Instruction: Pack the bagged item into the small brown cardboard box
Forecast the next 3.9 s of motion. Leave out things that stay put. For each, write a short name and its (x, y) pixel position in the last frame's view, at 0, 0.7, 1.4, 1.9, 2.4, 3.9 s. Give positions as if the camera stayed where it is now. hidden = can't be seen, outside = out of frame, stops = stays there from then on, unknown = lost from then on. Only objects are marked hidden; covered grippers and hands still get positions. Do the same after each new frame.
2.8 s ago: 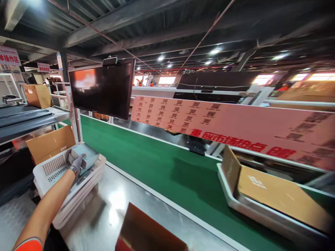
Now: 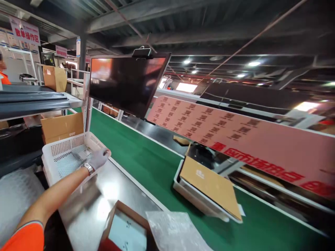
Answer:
light blue bagged item: (127, 234) (127, 234) (127, 234) (127, 234) hidden (130, 242)
small brown cardboard box: (127, 230) (127, 230) (127, 230) (127, 230) (127, 230) outside
clear bubble wrap bag: hidden hidden outside (145, 250) outside hidden

